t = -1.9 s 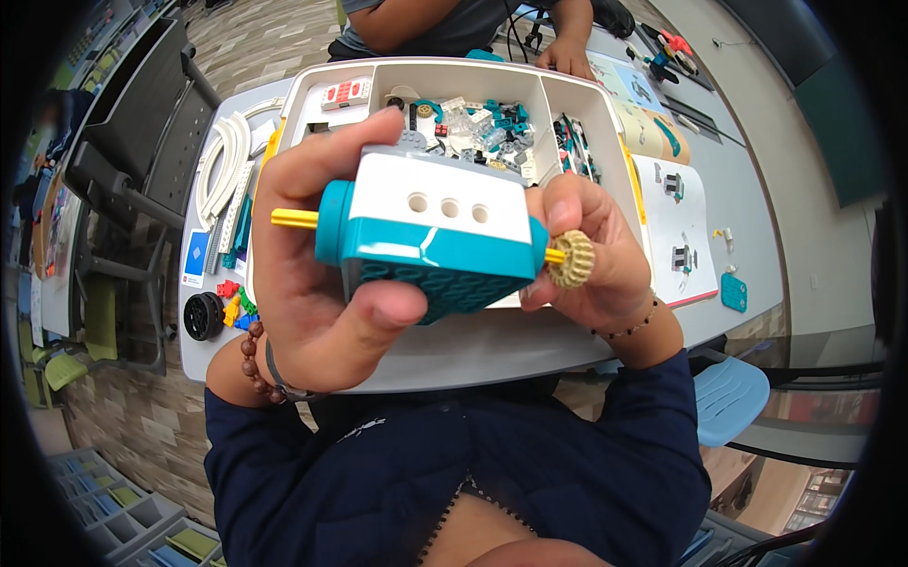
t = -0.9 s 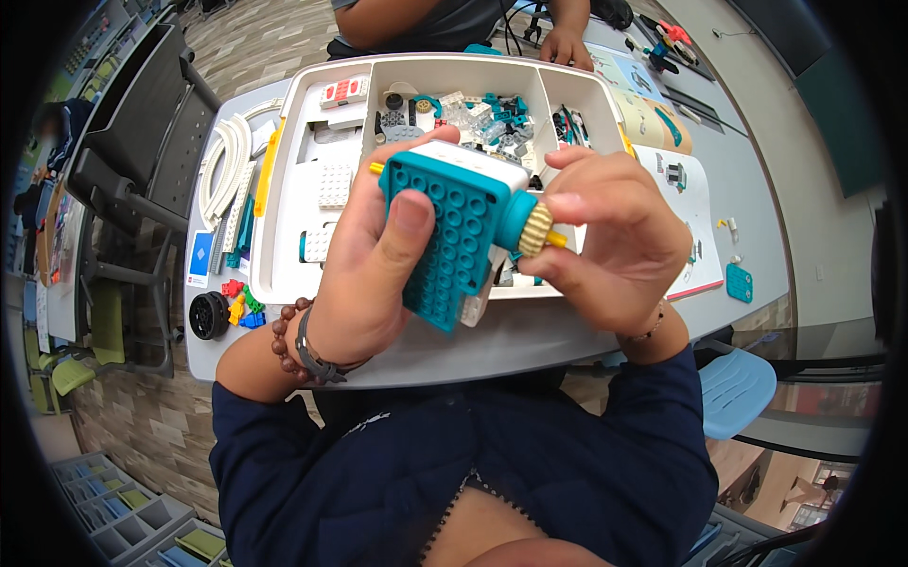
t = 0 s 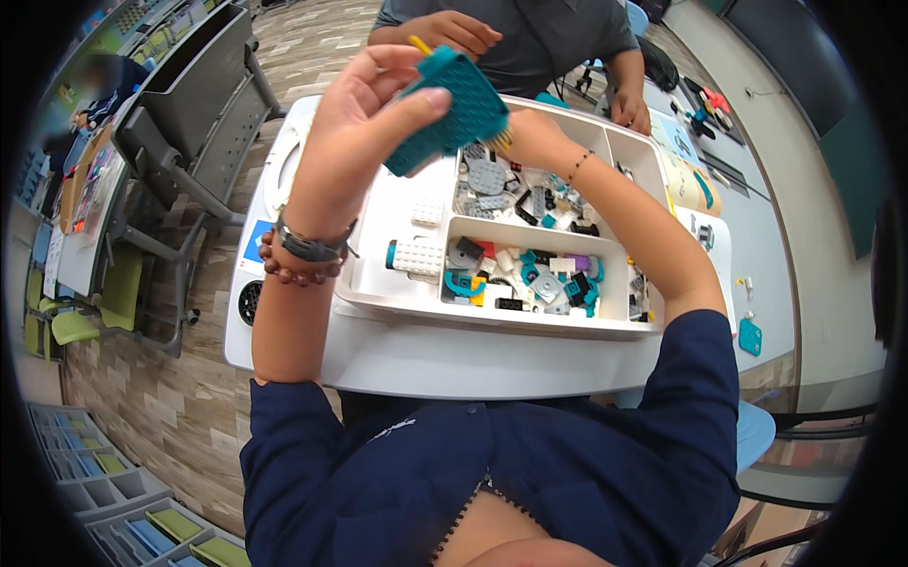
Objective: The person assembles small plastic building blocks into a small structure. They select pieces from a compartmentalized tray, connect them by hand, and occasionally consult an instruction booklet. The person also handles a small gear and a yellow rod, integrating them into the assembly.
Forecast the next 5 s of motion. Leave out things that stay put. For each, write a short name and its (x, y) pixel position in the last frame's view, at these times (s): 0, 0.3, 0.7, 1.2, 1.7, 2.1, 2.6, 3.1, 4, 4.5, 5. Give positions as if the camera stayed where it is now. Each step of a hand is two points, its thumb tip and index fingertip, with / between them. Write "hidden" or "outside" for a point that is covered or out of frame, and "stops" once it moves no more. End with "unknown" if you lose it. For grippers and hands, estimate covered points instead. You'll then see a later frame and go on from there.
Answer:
teal and white motor block assembly with yellow axle: (448, 111) (475, 155) (521, 229) (561, 301) (559, 298) (551, 286) (540, 294) (544, 307) (548, 313) (585, 282) (658, 317)
small tan gear: (501, 139) (519, 203) (532, 280) (555, 352) (550, 342) (537, 338) (522, 334) (513, 347) (519, 357) hidden hidden
small tan gear: hidden hidden (550, 117) (595, 230) (589, 233) (578, 234) (570, 237) (579, 244) (575, 271) (559, 250) (635, 324)
left hand: (442, 97)/(429, 58) (477, 130)/(478, 89) (533, 225)/(536, 138) (563, 313)/(580, 184) (558, 305)/(570, 205) (542, 299)/(555, 202) (535, 296)/(554, 201) (540, 301)/(563, 205) (546, 315)/(572, 208) (561, 314)/(566, 211) (627, 348)/(650, 294)
right hand: (508, 150)/(507, 143) (500, 142)/(499, 139) (562, 124)/(561, 103) (614, 246)/(624, 219) (606, 246)/(609, 231) (596, 252)/(600, 239) (594, 257)/(585, 249) (587, 256)/(612, 237) (597, 290)/(585, 269) (604, 357)/(616, 240) (656, 324)/(675, 282)

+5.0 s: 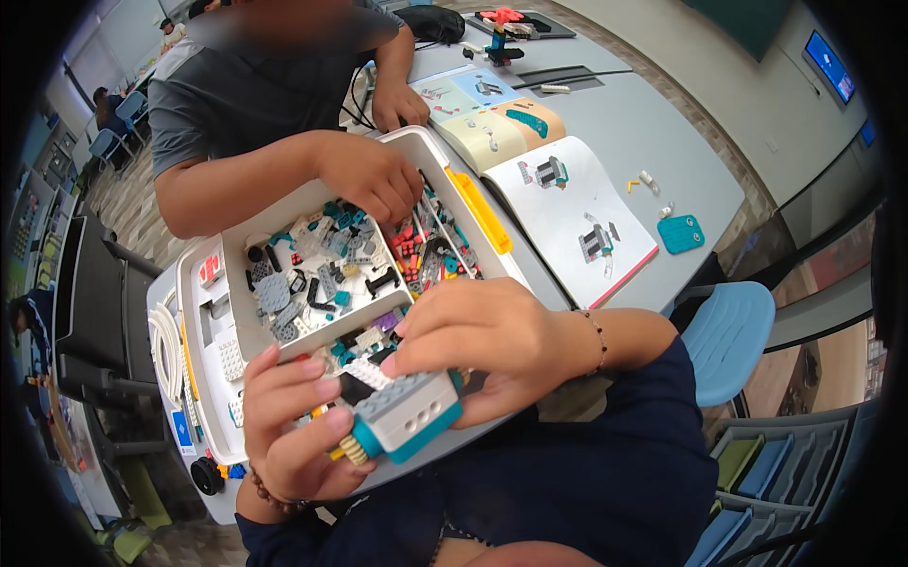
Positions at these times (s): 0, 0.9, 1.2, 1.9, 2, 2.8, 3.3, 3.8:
teal and white motor block assembly with yellow axle: (404, 411) (469, 151) (553, 83) (559, 109) stops
small tan gear: (355, 448) (398, 178) (572, 97) (582, 112) stops
left hand: (384, 458)/(344, 417) (375, 404)/(325, 336) (367, 398)/(340, 339) (368, 402)/(355, 351) (369, 402)/(355, 352) (366, 402)/(354, 353) (365, 402)/(351, 352) (359, 401)/(346, 353)
right hand: (430, 401)/(398, 364) (484, 217)/(488, 154) (559, 105)/(566, 80) (566, 114)/(572, 105) (568, 113)/(572, 106) (571, 114)/(574, 98) stops

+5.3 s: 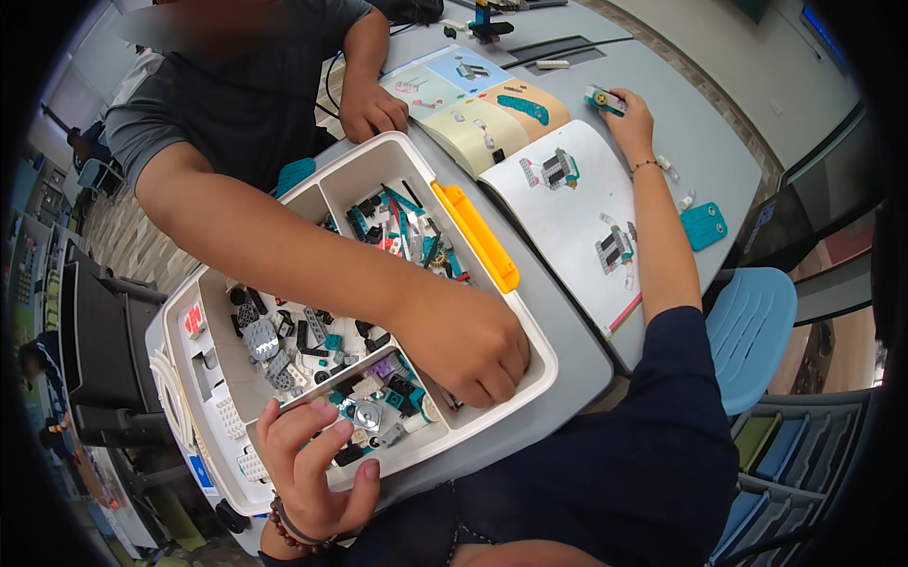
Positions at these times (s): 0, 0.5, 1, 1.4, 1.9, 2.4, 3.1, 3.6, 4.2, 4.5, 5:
small tan gear: (600, 99) (603, 123) stops
small black connector piece: (498, 156) (498, 156) (498, 156) (498, 156) hidden hidden hidden (538, 130) (531, 137) stops
small black connector piece: hidden hidden (512, 147) (513, 144) (512, 146) (514, 147) (528, 136) (548, 133) stops
right hand: (603, 109)/(613, 91) (620, 112)/(617, 96) (555, 108)/(549, 98) (502, 154)/(496, 138) (498, 156)/(501, 148) (501, 157)/(512, 149) (515, 147)/(520, 143) (540, 118)/(541, 114) (536, 103)/(521, 97) stops

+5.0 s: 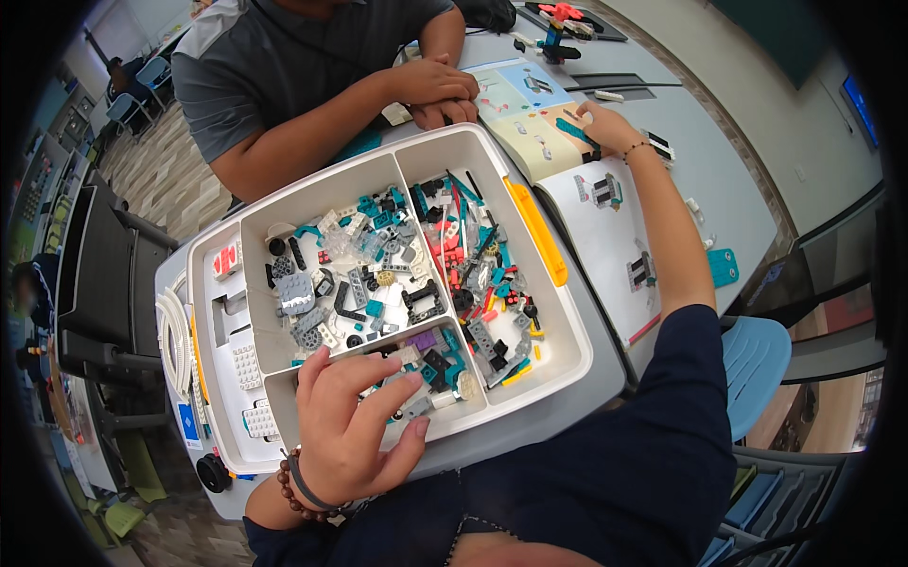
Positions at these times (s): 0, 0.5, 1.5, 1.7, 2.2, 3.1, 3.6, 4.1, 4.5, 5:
gray plate with holes: hidden hidden hidden hidden (397, 251) (397, 251) (397, 251) (372, 250) (305, 253) (296, 401)
left hand: (405, 423)/(410, 382) (410, 427)/(407, 385) (412, 429)/(413, 389) (413, 428)/(413, 388) (418, 426)/(418, 389) (432, 440)/(441, 419) (330, 290)/(347, 271) (346, 280)/(356, 268) (311, 286)/(322, 268) (370, 490)/(351, 423)
right hand: (594, 129)/(581, 118) (589, 129)/(578, 118) (586, 126)/(581, 122) (588, 128)/(581, 124) (591, 127)/(582, 121) (591, 120)/(584, 114) (591, 118)/(584, 113) (595, 114)/(587, 115) (592, 144)/(587, 136) (596, 153)/(593, 147)

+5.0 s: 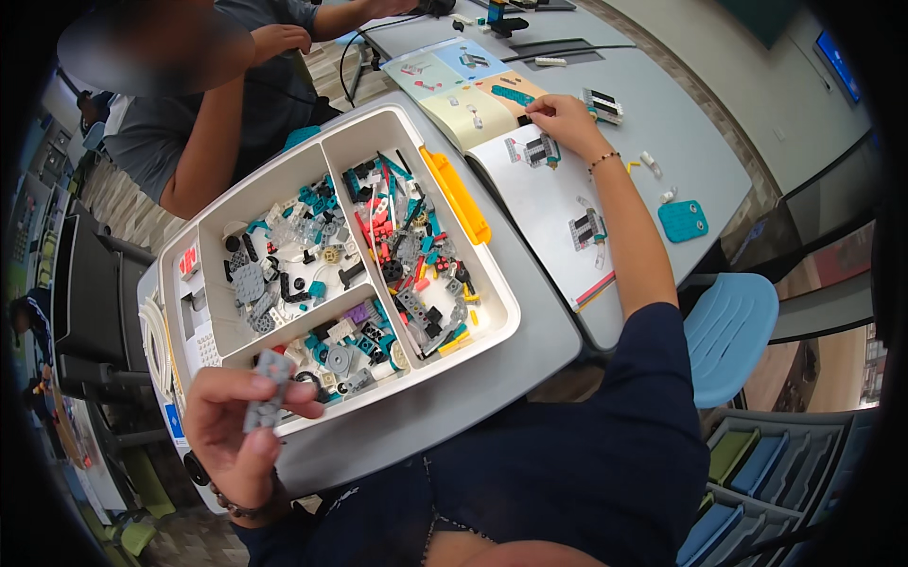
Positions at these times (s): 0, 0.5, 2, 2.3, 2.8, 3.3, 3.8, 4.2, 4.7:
gray plate with holes: (268, 391) (306, 348) (432, 259) (448, 266) (422, 293) (373, 357) (417, 299) (449, 287) (447, 268)
small black connector piece: (534, 113) (540, 110) (321, 312) (308, 333) (328, 338) (347, 338) (334, 337) (325, 354) (324, 357)
left hand: (263, 433)/(261, 377) (291, 354)/(296, 327) (350, 328)/(358, 287) (360, 345)/(375, 297) (352, 341)/(374, 308) (344, 346)/(365, 332) (360, 350)/(370, 298) (346, 353)/(370, 310) (349, 343)/(368, 314)
right hand: (535, 117)/(533, 113) (547, 113)/(546, 107) (430, 289)/(407, 271) (402, 309)/(368, 315) (404, 325)/(369, 327) (402, 346)/(372, 342) (408, 326)/(375, 326) (409, 325)/(373, 334) (409, 329)/(370, 332)

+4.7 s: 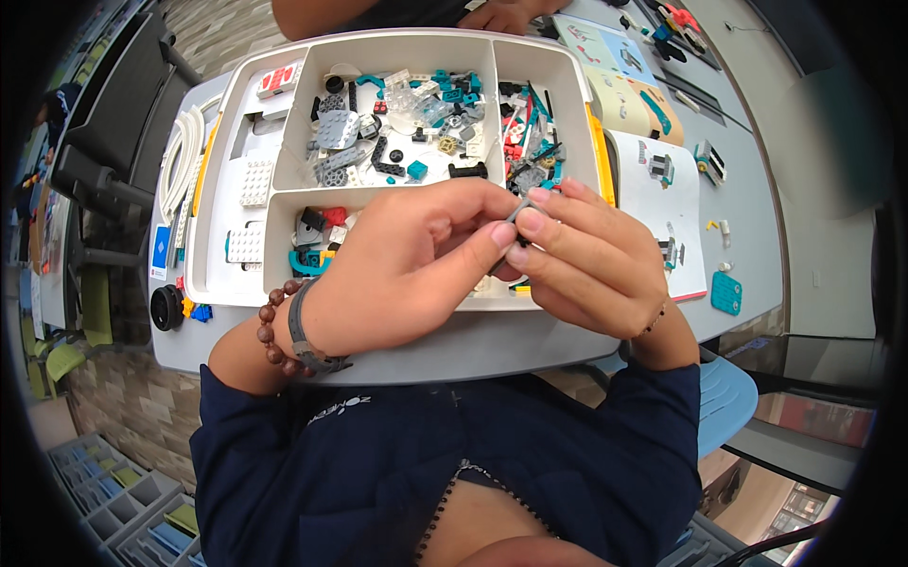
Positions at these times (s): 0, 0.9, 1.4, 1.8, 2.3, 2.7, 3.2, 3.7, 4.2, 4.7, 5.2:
gray plate with holes: (515, 220) (583, 220) (577, 208) (506, 202) (473, 184) (477, 190) (496, 222) (474, 245) (471, 235) (485, 254) hidden
small black connector piece: (655, 135) hidden hidden hidden hidden (576, 202) (521, 253) (500, 273) (487, 274) (484, 287) hidden
small black connector piece: (522, 238) hidden hidden (506, 203) (472, 167) (478, 174) (508, 219) (484, 245) (477, 240) (487, 259) hidden
left hand: (507, 238)/(530, 219) (520, 274)/(522, 249) (525, 262)/(522, 237) (491, 225)/(513, 190) (469, 199)/(487, 160) (468, 204)/(488, 160) (498, 269)/(520, 198) (481, 288)/(502, 229) (468, 259)/(490, 209) (493, 287)/(477, 186) (425, 399)/(459, 371)
right hand: (546, 255)/(525, 238) (588, 233)/(602, 185) (586, 226)/(607, 201) (695, 105)/(693, 93) (655, 138)/(662, 140) (581, 200)/(589, 189) (533, 261)/(548, 249) (504, 294)/(529, 285) (507, 289)/(531, 280) (518, 293)/(538, 297) (721, 184)/(723, 183)

